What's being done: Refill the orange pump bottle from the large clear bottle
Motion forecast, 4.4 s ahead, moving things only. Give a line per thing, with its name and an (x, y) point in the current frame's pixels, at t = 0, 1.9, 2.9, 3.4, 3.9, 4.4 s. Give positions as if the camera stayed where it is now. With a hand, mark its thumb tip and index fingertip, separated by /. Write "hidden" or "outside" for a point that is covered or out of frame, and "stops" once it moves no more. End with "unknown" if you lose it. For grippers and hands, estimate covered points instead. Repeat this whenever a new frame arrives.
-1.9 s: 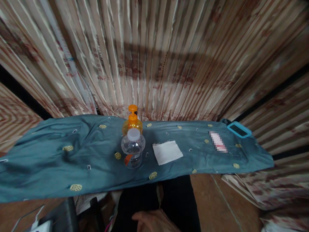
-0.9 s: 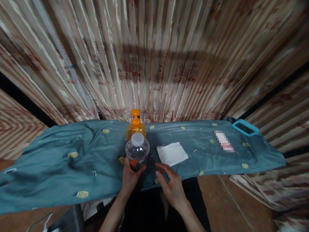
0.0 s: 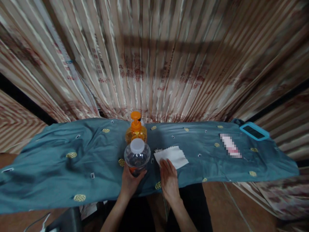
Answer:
large clear bottle: hidden (131, 167) (137, 164) stops
right hand: (162, 170)/(160, 161) (124, 152)/(127, 149) (131, 162)/(138, 150) (127, 169)/(135, 144) (127, 169)/(128, 139) (131, 166)/(132, 137)

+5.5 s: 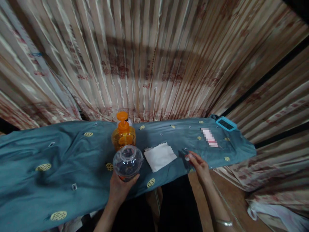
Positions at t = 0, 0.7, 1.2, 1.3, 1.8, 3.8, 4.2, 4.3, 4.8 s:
white bottle cap: (187, 157) (190, 153) (190, 152) (190, 153) (198, 154) hidden (201, 154) stops
orange bottle: (124, 138) (124, 138) (124, 138) (124, 138) (124, 138) (178, 172) (173, 201) (174, 206) (180, 217)
orange pump head with tube: (123, 122) (123, 122) (123, 122) (123, 122) (123, 122) (204, 158) (199, 192) (195, 193) (187, 183)
left hand: (138, 173)/(128, 169) (138, 173)/(128, 169) (138, 174)/(130, 171) (138, 174)/(129, 170) (138, 174)/(129, 171) (127, 198)/(121, 192) (178, 231)/(166, 184) outside/(170, 192) outside/(175, 205)
right hand: (188, 155)/(188, 152) (186, 151)/(190, 149) (187, 154)/(190, 149) (187, 154)/(190, 149) (195, 153)/(199, 150) (194, 167)/(196, 159) (188, 209)/(189, 186) (186, 210)/(186, 187) (198, 208)/(176, 185)

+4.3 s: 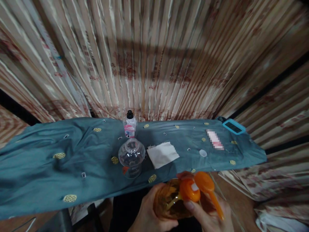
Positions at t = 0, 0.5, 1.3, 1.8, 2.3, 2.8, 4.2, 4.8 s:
orange bottle: (173, 200) (178, 210) (167, 199) (168, 197) (169, 200) (169, 199) (169, 194) (185, 199)
orange pump head with tube: (193, 188) (186, 177) (189, 185) (186, 180) (186, 183) (181, 171) (239, 165) (277, 165)
left hand: (176, 226)/(170, 187) outside/(174, 199) (169, 222)/(162, 190) (168, 219)/(161, 188) (173, 228)/(165, 192) (175, 229)/(167, 192) (168, 222)/(161, 189) (181, 227)/(178, 192)
right hand: (183, 201)/(184, 180) (195, 199)/(174, 177) (178, 194)/(180, 179) (186, 190)/(183, 175) (186, 194)/(181, 176) (175, 186)/(180, 172) (231, 169)/(228, 155) (282, 167)/(262, 160)

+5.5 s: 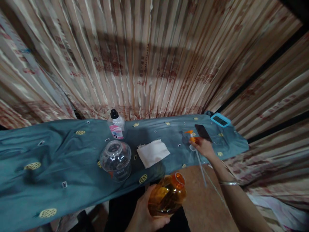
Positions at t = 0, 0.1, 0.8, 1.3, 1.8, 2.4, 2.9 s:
orange bottle: (167, 195) (165, 194) (162, 191) (162, 183) (169, 178) (160, 144) (157, 144)
orange pump head with tube: (193, 140) (183, 141) (177, 141) (181, 138) stops
left hand: (172, 223)/(165, 187) (169, 219)/(162, 186) (168, 213)/(161, 184) (166, 203)/(157, 176) (175, 201)/(165, 172) (118, 192)/(120, 192) unknown
right hand: (190, 141)/(193, 142) (183, 143)/(186, 141) (181, 144)/(183, 142) (182, 145)/(186, 141) (161, 206)/(161, 189) (151, 156)/(160, 147) (149, 157)/(161, 145)

